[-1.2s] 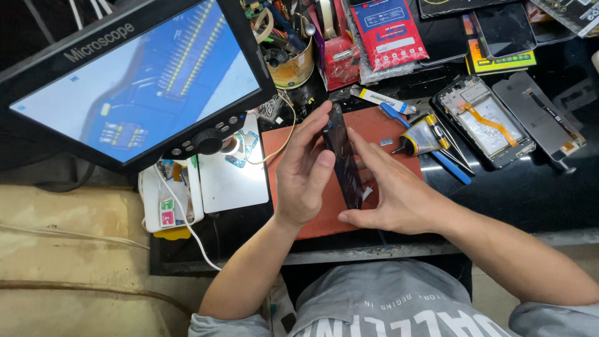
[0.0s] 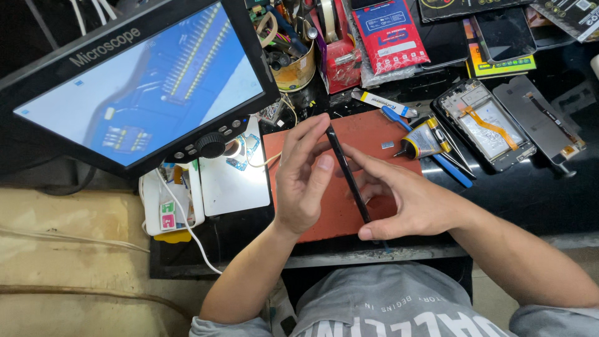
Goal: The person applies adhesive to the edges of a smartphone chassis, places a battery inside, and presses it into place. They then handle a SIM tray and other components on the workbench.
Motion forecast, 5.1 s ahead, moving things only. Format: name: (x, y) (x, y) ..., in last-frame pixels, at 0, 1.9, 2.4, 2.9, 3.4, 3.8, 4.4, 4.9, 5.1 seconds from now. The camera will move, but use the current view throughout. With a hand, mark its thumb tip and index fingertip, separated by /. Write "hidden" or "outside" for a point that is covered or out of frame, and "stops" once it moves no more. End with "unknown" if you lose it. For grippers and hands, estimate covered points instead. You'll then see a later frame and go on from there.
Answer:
black phone with round gold logo: (349, 178) hidden outside stops
small white glue cap: (367, 197) (367, 197) (367, 164) (367, 157) stops
silver and yellow glue tube: (425, 139) (425, 139) (425, 139) (410, 162) (406, 165) stops
left hand: (326, 158)/(327, 125) (363, 209)/(363, 197) (370, 175)/(376, 158) (376, 164)/(376, 153) stops

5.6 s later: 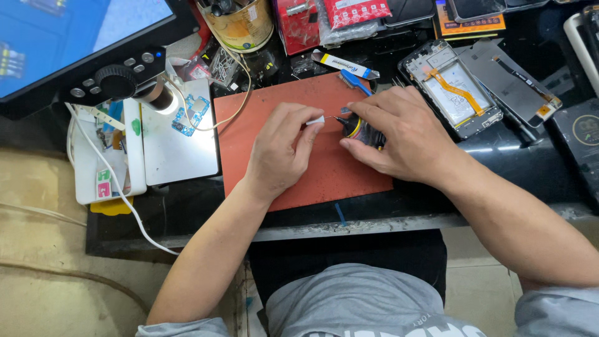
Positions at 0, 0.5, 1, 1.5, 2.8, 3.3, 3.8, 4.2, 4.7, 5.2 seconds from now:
black phone with round gold logo: (581, 147) (581, 147) (581, 147) (581, 147) (581, 147) (577, 144) outside outside outside outside
small white glue cap: (316, 121) (317, 121) (320, 123) (327, 132) (315, 117) (309, 117) (302, 115) (304, 116) (298, 115) (295, 114)
silver and yellow glue tube: (363, 130) (363, 131) (362, 132) (354, 139) (334, 120) stops
left hand: (320, 123)/(323, 111) (322, 122)/(325, 111) (322, 125)/(326, 114) (328, 131)/(319, 125) (309, 119)/(307, 111) (302, 120)/(301, 99) (296, 117)/(292, 95) (296, 117)/(292, 95) (290, 118)/(289, 95) (289, 118)/(286, 96)
right hand: (343, 140)/(348, 110) (342, 141)/(347, 111) (344, 143)/(348, 112) (340, 147)/(339, 115) (377, 144)/(389, 103) (581, 191)/outside outside outside outside outside

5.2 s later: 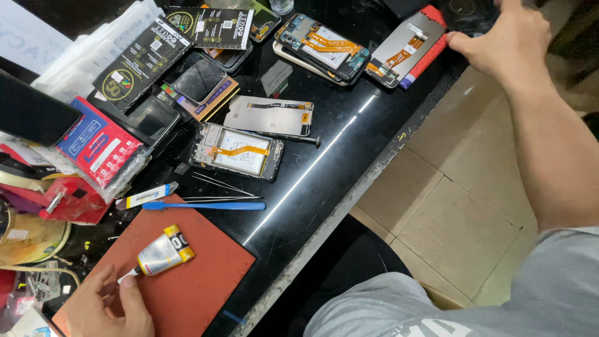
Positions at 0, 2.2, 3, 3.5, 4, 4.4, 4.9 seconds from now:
black phone with round gold logo: (471, 14) (461, 5) stops
small white glue cap: (126, 276) (121, 278) hidden hidden (89, 291) (89, 291) hidden
phone chassis with teal boards and two orange flex cables: (324, 47) (324, 47) (324, 47) (302, 38) (294, 24) (163, 231) (126, 270)
black phone midframe: hidden hidden hidden hidden hidden (275, 66) (283, 43)
phone screen panel with orange connector: (405, 50) (384, 61) stops
flat red and blue package: (421, 54) (401, 66) stops
left hand: (129, 279)/(111, 265) (126, 280)/(109, 266) (98, 270)/(71, 256) (117, 249)/(93, 231) (123, 251)/(105, 230) (113, 264)/(151, 210) (28, 298)/(106, 224)
right hand: (451, 35)/(496, 6) (373, 5)/outside (152, 183)/(119, 152) (289, 62)/(311, 5) (282, 58)/(301, 10) (168, 277)/(147, 210) (278, 63)/(306, 9)

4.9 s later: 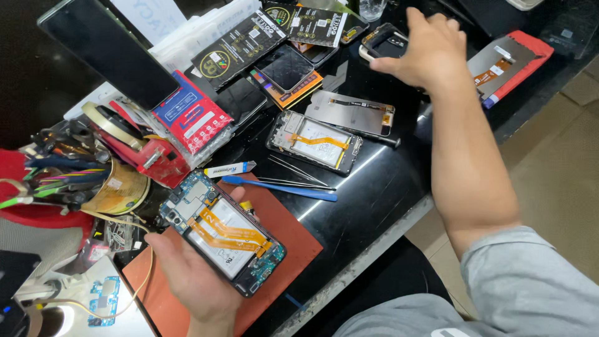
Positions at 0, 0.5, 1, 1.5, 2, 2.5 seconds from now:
phone chassis with teal boards and two orange flex cables: (223, 232) (217, 232) (234, 212) (248, 224) (211, 220) (210, 224)
black phone midframe: (388, 45) (395, 56) (281, 144) (192, 267) (124, 295) (136, 285)
left hand: (151, 238)/(211, 185) (139, 231)/(213, 190) (183, 214)/(225, 185) (176, 213)/(213, 193) (134, 227)/(188, 199) (150, 224)/(204, 200)
right hand: (372, 64)/(409, 17) (385, 76)/(413, 27) (319, 148)/(268, 101) (256, 227)/(196, 257) (223, 317)/(183, 283) (221, 290)/(192, 286)

